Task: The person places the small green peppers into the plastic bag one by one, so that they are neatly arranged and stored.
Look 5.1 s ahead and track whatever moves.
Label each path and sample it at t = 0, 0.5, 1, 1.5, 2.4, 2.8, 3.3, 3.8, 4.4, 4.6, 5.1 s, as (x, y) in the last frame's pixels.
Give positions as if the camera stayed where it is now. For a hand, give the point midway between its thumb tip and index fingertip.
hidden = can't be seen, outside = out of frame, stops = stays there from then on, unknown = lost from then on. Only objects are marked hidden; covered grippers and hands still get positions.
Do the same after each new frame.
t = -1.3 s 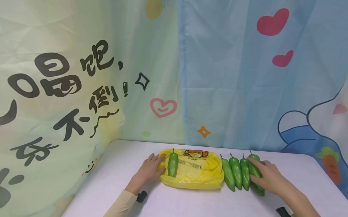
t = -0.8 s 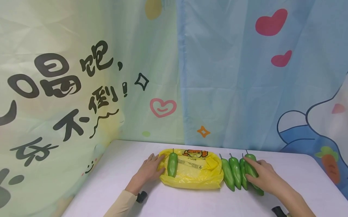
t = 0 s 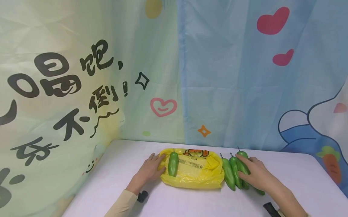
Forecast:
small green pepper: (244, 166) (238, 166) (231, 165) (225, 163) (216, 160) (209, 159) (203, 160) (196, 161) (188, 163) (187, 163) (184, 163)
right hand: (238, 162) (234, 162) (228, 162) (222, 160) (213, 158) (206, 157) (202, 157) (195, 157) (188, 159) (186, 159) (183, 160)

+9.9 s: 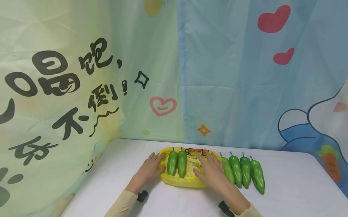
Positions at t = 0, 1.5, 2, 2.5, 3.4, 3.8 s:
right hand: (198, 159) (214, 161) (219, 163) (224, 164) (237, 166) (242, 165)

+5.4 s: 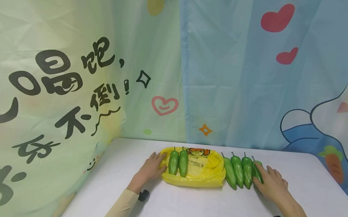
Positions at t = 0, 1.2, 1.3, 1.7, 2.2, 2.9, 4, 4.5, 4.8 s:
small green pepper: (260, 177) (260, 177) (260, 177) (261, 176) (262, 175) (262, 173) (254, 165) (248, 162) (244, 160)
right hand: (257, 169) (255, 168) (255, 168) (256, 168) (258, 166) (257, 164) (249, 157) (244, 154) (240, 153)

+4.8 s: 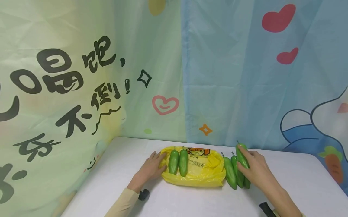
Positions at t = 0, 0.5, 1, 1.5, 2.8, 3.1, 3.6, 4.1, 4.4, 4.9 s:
small green pepper: (244, 160) (235, 158) (226, 157) (217, 158) (198, 161) (195, 162) (193, 163) stops
right hand: (240, 153) (232, 151) (223, 150) (215, 151) (197, 154) (195, 156) (193, 157) stops

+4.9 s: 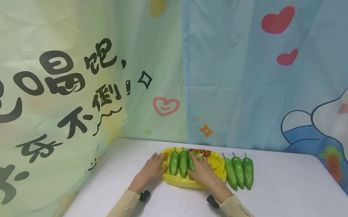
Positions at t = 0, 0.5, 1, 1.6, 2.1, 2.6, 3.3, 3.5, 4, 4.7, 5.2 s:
right hand: (193, 159) (193, 160) (194, 160) (196, 160) (200, 161) (203, 161) (209, 162) (211, 163) (217, 164) (226, 165) (237, 165)

